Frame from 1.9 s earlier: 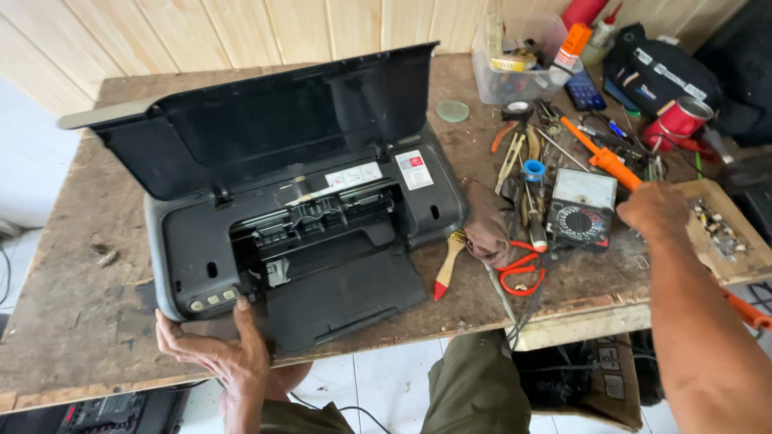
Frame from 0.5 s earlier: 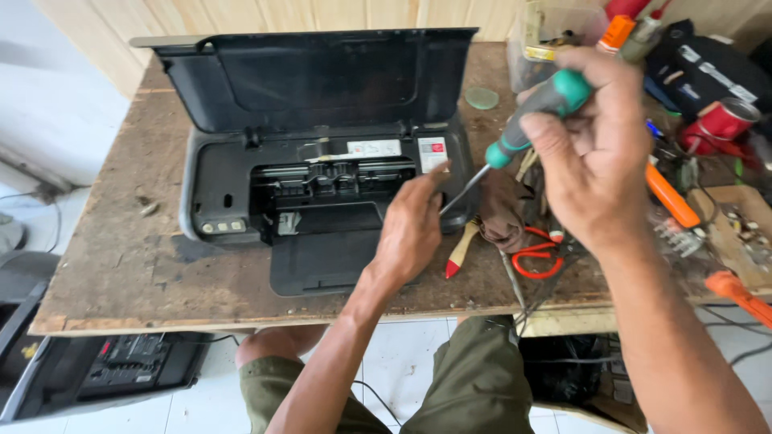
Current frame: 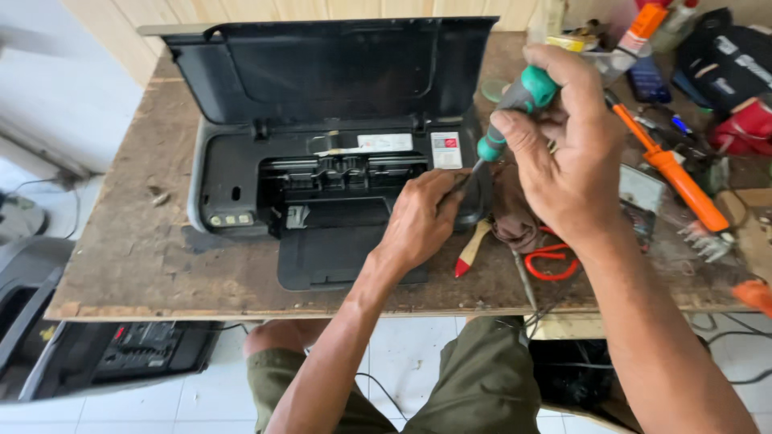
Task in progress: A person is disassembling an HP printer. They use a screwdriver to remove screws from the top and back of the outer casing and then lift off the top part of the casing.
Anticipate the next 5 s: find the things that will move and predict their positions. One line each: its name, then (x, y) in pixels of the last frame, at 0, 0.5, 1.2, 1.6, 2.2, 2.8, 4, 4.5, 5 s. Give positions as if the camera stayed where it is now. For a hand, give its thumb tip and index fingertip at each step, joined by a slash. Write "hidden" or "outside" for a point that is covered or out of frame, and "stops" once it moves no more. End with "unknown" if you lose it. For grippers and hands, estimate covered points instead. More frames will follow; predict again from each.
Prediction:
green and grey screwdriver: (507, 123) (485, 122) (494, 119) (489, 121) (491, 129) (498, 124) (502, 117) (490, 119) (490, 123)
left hand: (458, 202)/(453, 208) (465, 194)/(462, 193) (465, 191)/(460, 197) (466, 193)/(464, 188) (463, 194)/(464, 187) (466, 195)/(465, 191) (465, 195)/(463, 194) (465, 194)/(463, 196) (464, 192)/(459, 199)
right hand: (501, 118)/(531, 64) (470, 114)/(486, 65) (483, 98)/(510, 51) (484, 106)/(496, 49) (480, 113)/(509, 62) (467, 108)/(516, 48) (505, 91)/(522, 47) (485, 101)/(498, 60) (483, 103)/(513, 93)

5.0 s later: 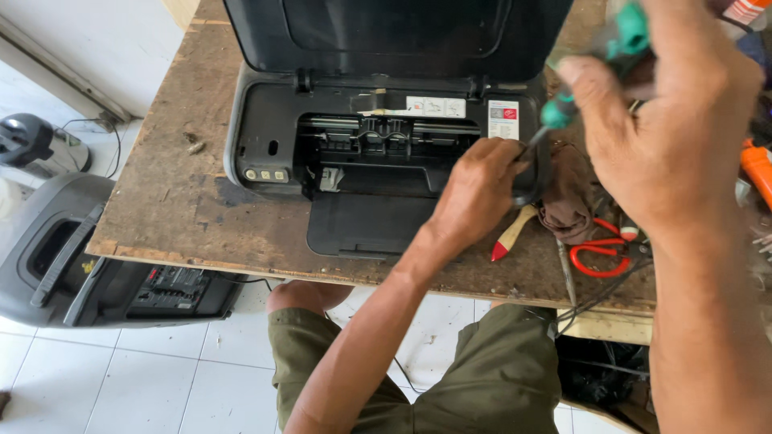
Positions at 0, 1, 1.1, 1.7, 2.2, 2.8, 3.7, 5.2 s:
green and grey screwdriver: (579, 87) (591, 78) (583, 81) (615, 77) (573, 94) (584, 139) (576, 123) (564, 149)
left hand: (519, 170)/(514, 176) (523, 170)/(506, 176) (519, 173)/(504, 178) (534, 197)/(473, 161) (543, 204)/(477, 157) (498, 246)/(492, 205) (496, 240)/(490, 205) (495, 239)/(488, 206)
right hand: (574, 62)/(618, 50) (566, 82)/(614, 10) (562, 98)/(594, 19) (572, 95)/outside (517, 165)/(509, 157) (512, 197)/(506, 188) (511, 187)/(508, 182) (505, 196)/(504, 191)

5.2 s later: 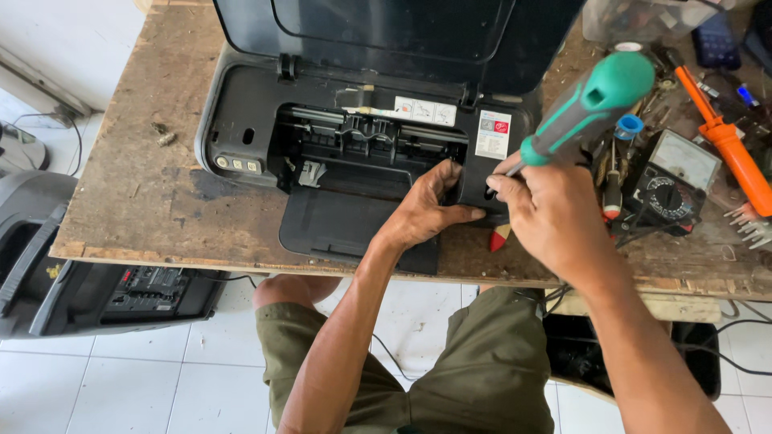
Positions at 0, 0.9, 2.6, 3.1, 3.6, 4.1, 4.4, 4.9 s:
green and grey screwdriver: (564, 127) (713, 104) (591, 130) (591, 130) hidden hidden hidden hidden
grey and white screwdriver with orange cap: (612, 190) hidden (727, 150) (641, 126) (629, 80) (603, 91) stops
left hand: (487, 224)/(479, 190) (485, 224)/(479, 188) (485, 222)/(477, 194) (485, 221)/(477, 193) (490, 216)/(470, 172) (513, 189)/(508, 189) stops
right hand: (498, 179)/(497, 174) (549, 156)/(540, 169) outside/(768, 146) (656, 112)/(754, 70) (595, 113)/(734, 5) (566, 120)/(687, 14) (571, 118)/(683, 14) (571, 117)/(696, 20)

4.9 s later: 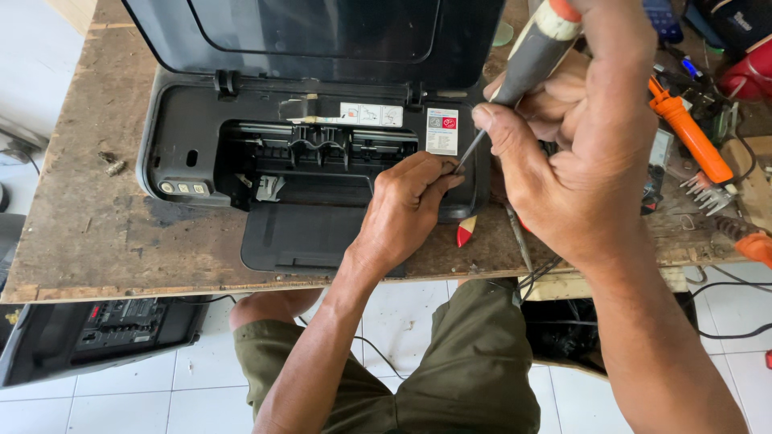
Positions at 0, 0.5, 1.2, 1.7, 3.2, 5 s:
grey and white screwdriver with orange cap: (516, 80) (513, 82) (520, 81) (523, 79) (528, 64) (712, 136)
left hand: (456, 184)/(455, 185) (456, 185)/(456, 185) (456, 182)/(456, 184) (455, 184)/(454, 188) (455, 183)/(445, 192) (440, 203)/(427, 166)
right hand: (487, 110)/(575, 5) (489, 106)/(573, 2) (494, 104)/(587, 0) (494, 103)/(582, 8) (490, 91)/(561, 48) (708, 158)/(689, 153)

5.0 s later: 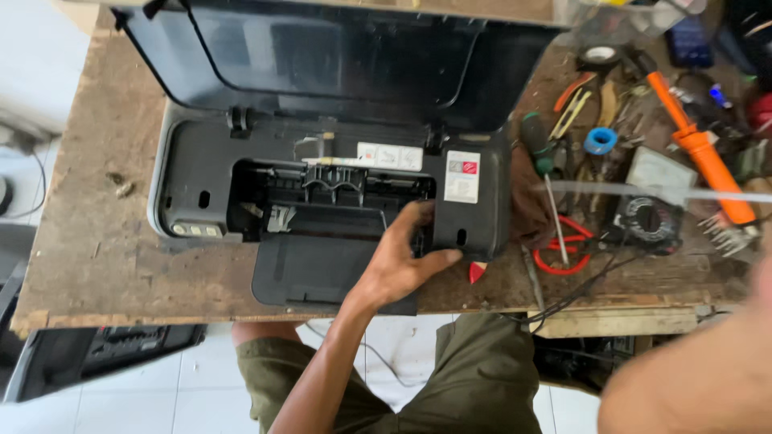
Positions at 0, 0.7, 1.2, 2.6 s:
black and grey HP printer: (333, 187) (331, 192) (329, 197) (298, 201)
grey and white screwdriver with orange cap: (736, 197) (499, 270) hidden hidden
left hand: (457, 260)/(443, 216) (172, 153)/(164, 155) (161, 153)/(154, 207) (157, 201)/(140, 183)
right hand: (731, 219)/(709, 207) (533, 233)/(527, 215) (511, 168)/(478, 163) (480, 217)/(522, 120)

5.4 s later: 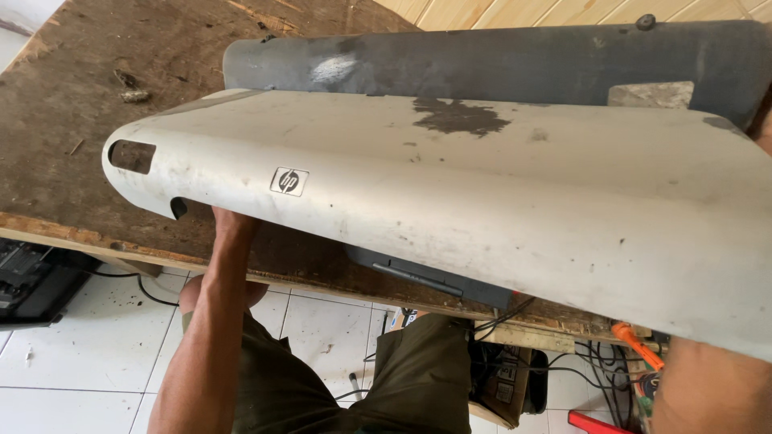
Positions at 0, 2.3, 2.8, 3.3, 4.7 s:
black and grey HP printer: (434, 169) (479, 144) (477, 142) (484, 146) (387, 185)
left hand: (266, 170)/(249, 180) (284, 157)/(297, 168) (286, 151)/(302, 169) (283, 153)/(285, 190) unknown
right hand: (750, 112)/outside (741, 112)/(755, 64) unknown

